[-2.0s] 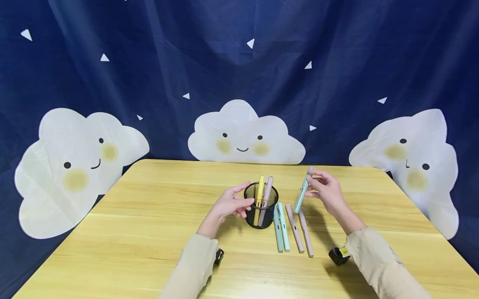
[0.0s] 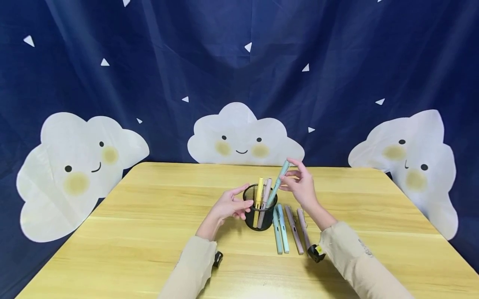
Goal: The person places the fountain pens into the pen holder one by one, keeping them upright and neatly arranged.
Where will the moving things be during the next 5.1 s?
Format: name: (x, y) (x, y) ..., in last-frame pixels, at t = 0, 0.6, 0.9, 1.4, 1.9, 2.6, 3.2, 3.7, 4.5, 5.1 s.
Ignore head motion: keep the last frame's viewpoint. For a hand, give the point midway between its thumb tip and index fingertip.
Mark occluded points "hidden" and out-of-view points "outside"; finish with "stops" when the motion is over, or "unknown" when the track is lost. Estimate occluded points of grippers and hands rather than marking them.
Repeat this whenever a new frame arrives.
teal fountain pen: (278, 184) (272, 192) (271, 196) (268, 201) stops
right hand: (283, 168) (275, 174) (273, 177) (271, 182) (276, 180) (287, 186) (297, 192) (301, 198) (302, 209) (299, 215)

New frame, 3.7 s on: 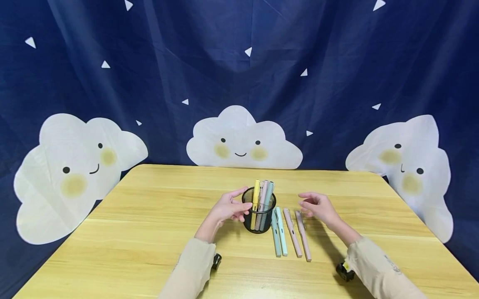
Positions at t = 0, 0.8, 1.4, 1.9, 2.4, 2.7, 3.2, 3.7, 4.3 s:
pale pink fountain pen: (304, 236) (304, 236) (304, 236) (303, 235) (305, 235) (306, 235) (307, 230) (305, 220) (296, 209)
right hand: (300, 200) (301, 211) (297, 217) (296, 219) (298, 221) (298, 220) (300, 215) (300, 205) (296, 192)

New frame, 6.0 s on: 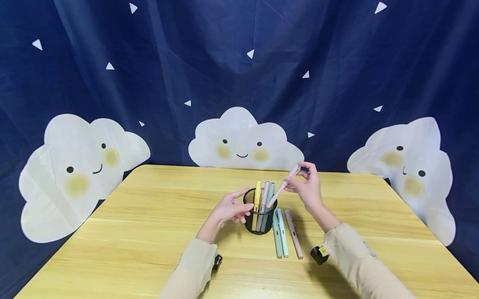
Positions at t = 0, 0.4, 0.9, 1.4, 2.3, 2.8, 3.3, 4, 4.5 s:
pale pink fountain pen: (284, 186) (277, 190) (272, 198) (271, 200) (265, 207) stops
right hand: (293, 172) (283, 174) (275, 180) (273, 181) (270, 186) (272, 186) (279, 186) (286, 195) (288, 201)

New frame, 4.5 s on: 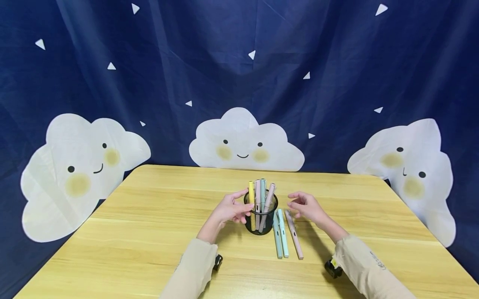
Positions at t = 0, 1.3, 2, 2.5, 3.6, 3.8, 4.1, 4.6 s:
pale pink fountain pen: (295, 234) (295, 233) (295, 233) (296, 232) (300, 220) (301, 218) (300, 211) (295, 203)
right hand: (288, 201) (287, 218) (287, 219) (289, 217) (296, 205) (298, 202) (298, 195) (295, 187)

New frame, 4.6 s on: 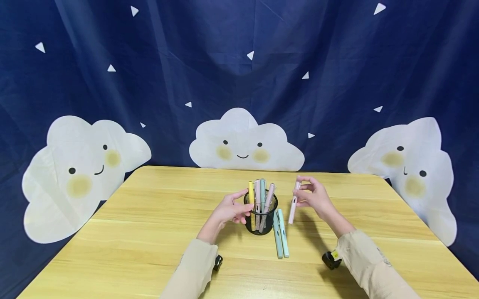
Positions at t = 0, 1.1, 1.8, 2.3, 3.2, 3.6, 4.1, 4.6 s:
pale pink fountain pen: (294, 203) (283, 183) (277, 187) (271, 193) (265, 205) stops
right hand: (295, 187) (292, 171) (281, 173) (275, 180) (269, 186) (268, 186) (270, 185) (277, 188)

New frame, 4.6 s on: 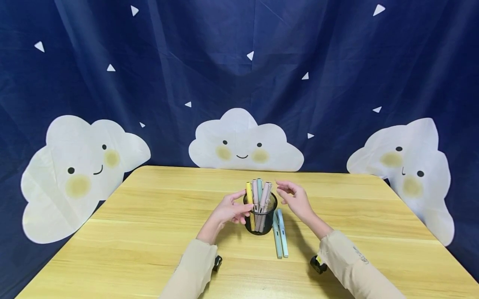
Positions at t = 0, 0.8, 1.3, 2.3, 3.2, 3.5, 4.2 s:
light mint-blue fountain pen: (283, 233) (283, 233) (283, 233) (285, 234) (289, 232) (289, 229) (287, 216)
right hand: (276, 188) (280, 209) (279, 217) (279, 221) (284, 219) (285, 217) (286, 202)

